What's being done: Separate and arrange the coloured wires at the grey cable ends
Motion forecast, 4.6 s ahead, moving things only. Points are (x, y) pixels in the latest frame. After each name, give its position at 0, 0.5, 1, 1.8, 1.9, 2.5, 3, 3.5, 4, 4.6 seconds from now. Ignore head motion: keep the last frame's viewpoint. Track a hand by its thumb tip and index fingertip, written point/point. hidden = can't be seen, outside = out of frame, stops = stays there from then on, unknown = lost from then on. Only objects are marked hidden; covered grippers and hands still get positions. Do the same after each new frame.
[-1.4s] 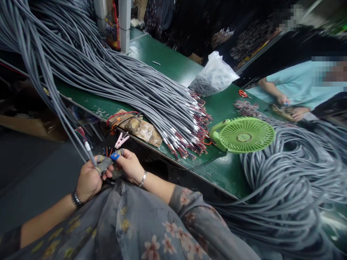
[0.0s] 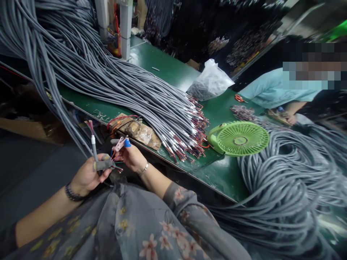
right hand: (120, 133)/(114, 146) (123, 132)/(117, 143) (122, 135)/(119, 145) (121, 134)/(117, 141) (122, 134)/(117, 141) (121, 135)/(120, 145) stops

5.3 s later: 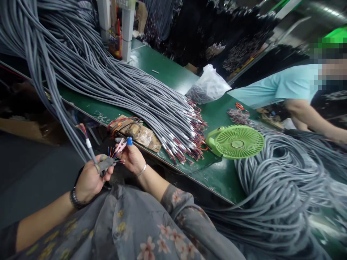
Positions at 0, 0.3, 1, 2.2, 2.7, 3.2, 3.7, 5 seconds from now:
grey cable ends with coloured wires: (95, 160) (95, 161) (93, 163) (91, 167) (99, 170) (98, 168) (95, 166) (97, 163)
left hand: (115, 161)/(108, 165) (115, 162)/(108, 166) (115, 162)/(108, 165) (111, 166)/(104, 172) (117, 173)/(110, 178) (114, 170)/(110, 173) (114, 166)/(106, 171) (116, 166)/(107, 171)
right hand: (125, 133)/(117, 142) (127, 132)/(118, 142) (122, 135)/(120, 147) (120, 141)/(113, 155) (105, 168)/(114, 164) (105, 162)/(114, 162) (108, 162)/(114, 161) (123, 140)/(116, 154)

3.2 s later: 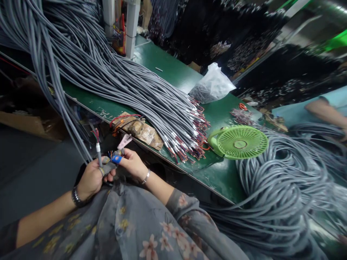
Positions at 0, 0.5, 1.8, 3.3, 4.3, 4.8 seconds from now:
grey cable ends with coloured wires: (100, 163) (97, 161) (99, 158) (104, 164) (104, 156) (100, 160)
left hand: (116, 166)/(112, 169) (116, 161)/(108, 167) (118, 162)/(109, 167) (119, 168)/(114, 173) (124, 159)/(118, 164) (121, 163)/(114, 167)
right hand: (107, 158)/(116, 158) (110, 157)/(116, 158) (125, 137)/(118, 151) (109, 159)/(115, 159) (125, 132)/(120, 142) (127, 131)/(122, 143)

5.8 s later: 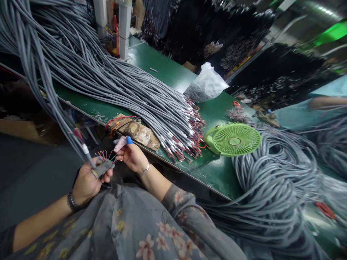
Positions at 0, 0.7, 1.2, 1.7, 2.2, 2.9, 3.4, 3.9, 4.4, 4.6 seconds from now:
grey cable ends with coloured wires: (93, 164) (94, 161) (95, 164) (102, 166) (103, 168) (91, 165) (99, 161) (96, 165) (96, 158) (98, 159)
left hand: (114, 165)/(108, 167) (114, 161)/(108, 162) (115, 163)/(107, 167) (118, 169)/(111, 172) (118, 170)/(113, 174) (112, 164)/(107, 166) (117, 160)/(113, 161) (116, 165)/(110, 168) (116, 159)/(111, 161) (116, 159)/(112, 161)
right hand: (122, 133)/(118, 146) (120, 132)/(115, 142) (119, 137)/(114, 154) (113, 156)/(116, 159) (105, 164)/(114, 162) (125, 139)/(122, 151) (122, 131)/(116, 143) (126, 134)/(118, 150) (123, 135)/(122, 146) (123, 132)/(117, 145)

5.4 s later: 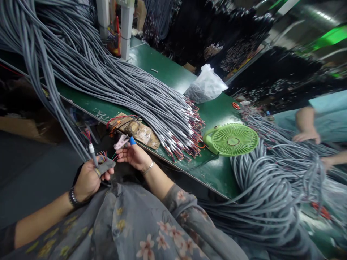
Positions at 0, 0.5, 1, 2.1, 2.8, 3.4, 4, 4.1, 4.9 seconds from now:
grey cable ends with coloured wires: (96, 163) (97, 156) (97, 159) (104, 167) (94, 161) (102, 157) (95, 162) (94, 161) (99, 158)
left hand: (114, 164)/(110, 167) (116, 156)/(110, 159) (116, 160)/(110, 164) (120, 169)/(113, 173) (116, 163)/(110, 166) (121, 160)/(116, 162) (115, 163)/(110, 165) (114, 162)/(108, 164) (115, 159)/(110, 160)
right hand: (124, 134)/(118, 149) (122, 130)/(113, 141) (123, 132)/(116, 151) (107, 164)/(114, 161) (122, 140)/(122, 150) (124, 130)/(117, 142) (123, 132)/(119, 143) (122, 134)/(118, 144) (124, 131)/(117, 141)

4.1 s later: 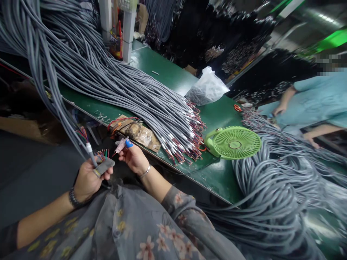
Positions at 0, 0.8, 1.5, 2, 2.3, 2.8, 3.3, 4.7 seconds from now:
grey cable ends with coloured wires: (94, 163) (99, 160) (95, 160) (97, 156) (97, 157) (95, 161) (98, 166) (107, 172)
left hand: (114, 164)/(108, 166) (115, 161)/(111, 162) (114, 163)/(110, 165) (116, 159)/(112, 163) (115, 160)/(112, 163) (115, 164)/(110, 169) (115, 160)/(116, 161) (125, 172)/(121, 171)
right hand: (123, 136)/(119, 146) (125, 133)/(117, 143) (121, 137)/(119, 144) (127, 136)/(116, 144) (125, 134)/(118, 142) (130, 135)/(122, 147) (127, 151)/(125, 153) (120, 167)/(122, 163)

